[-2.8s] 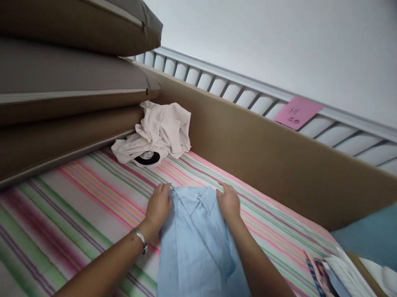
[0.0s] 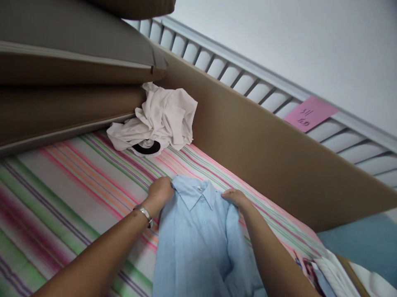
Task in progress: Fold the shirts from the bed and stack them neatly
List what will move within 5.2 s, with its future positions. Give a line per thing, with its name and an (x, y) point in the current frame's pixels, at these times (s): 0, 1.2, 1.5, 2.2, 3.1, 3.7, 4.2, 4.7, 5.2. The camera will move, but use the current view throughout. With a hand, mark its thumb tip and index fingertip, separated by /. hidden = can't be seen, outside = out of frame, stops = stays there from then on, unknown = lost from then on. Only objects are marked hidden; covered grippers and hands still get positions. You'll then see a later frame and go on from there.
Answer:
light blue collared shirt: (200, 241) outside outside hidden outside hidden outside outside outside
right hand: (223, 194)/(226, 195) outside outside outside unknown

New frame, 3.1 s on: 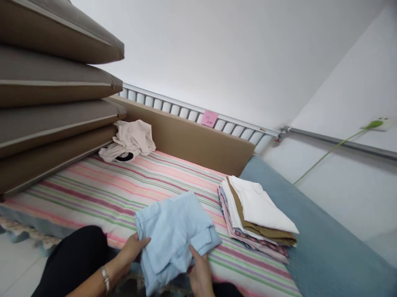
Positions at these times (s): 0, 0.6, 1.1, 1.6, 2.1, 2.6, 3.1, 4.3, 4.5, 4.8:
light blue collared shirt: (175, 235) (221, 199) (175, 218) (174, 218) (175, 216) (173, 215) stops
left hand: (151, 237)/(149, 236) (127, 229)/(126, 230) (129, 240)/(129, 239) (160, 219)/(163, 210) (152, 218)/(156, 211) (163, 248)/(164, 247) (172, 255)/(169, 250) (162, 229)/(163, 220) (165, 228)/(164, 218) (168, 230)/(163, 223)
right hand: (193, 244)/(196, 238) (219, 180)/(216, 168) (153, 234)/(150, 219) (174, 253)/(176, 236) (183, 253)/(178, 238) (186, 226)/(183, 231) (187, 218)/(184, 223) (190, 207)/(186, 203) (189, 206)/(185, 202) (189, 216)/(185, 209)

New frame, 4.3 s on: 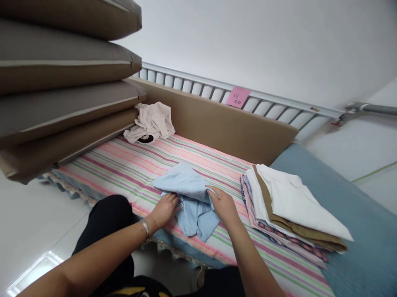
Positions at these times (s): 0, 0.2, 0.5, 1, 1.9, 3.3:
light blue collared shirt: (189, 196) (189, 196) (189, 194) (193, 205) (203, 190) (338, 204)
left hand: (180, 207)/(181, 199) (183, 206)/(182, 198) (185, 209)/(180, 202) (157, 186)/(158, 181) (184, 167)/(180, 168) (307, 179)/(309, 168)
right hand: (209, 190)/(204, 186) (208, 190)/(204, 185) (208, 199)/(203, 192) (225, 238)/(224, 233) (226, 214)/(222, 212) (305, 217)/(302, 219)

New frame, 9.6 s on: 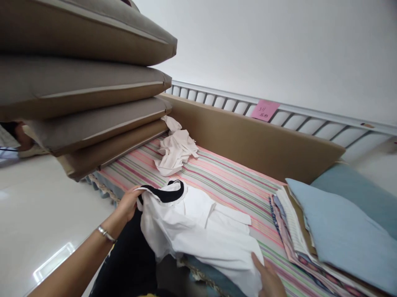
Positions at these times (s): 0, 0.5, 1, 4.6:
white blouse with black collar: (197, 231) (212, 234) (222, 253) (207, 226)
left hand: (146, 190)/(145, 190) (193, 197)/(191, 191) (213, 248)/(220, 235) (166, 226)/(164, 223)
right hand: (251, 249)/(251, 246) (239, 234)/(245, 220) (244, 259)/(242, 249) (257, 279)/(250, 273)

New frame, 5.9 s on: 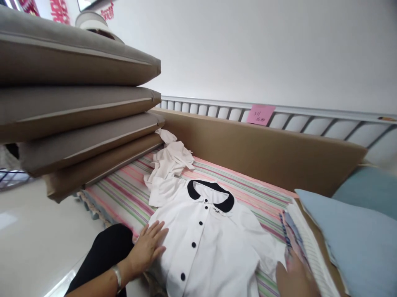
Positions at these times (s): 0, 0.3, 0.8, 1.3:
white blouse with black collar: (208, 243) (204, 238) (203, 236) (200, 233)
left hand: (162, 242)/(167, 226) (153, 196)/(148, 194) (151, 184)/(151, 186) (182, 190)/(181, 190)

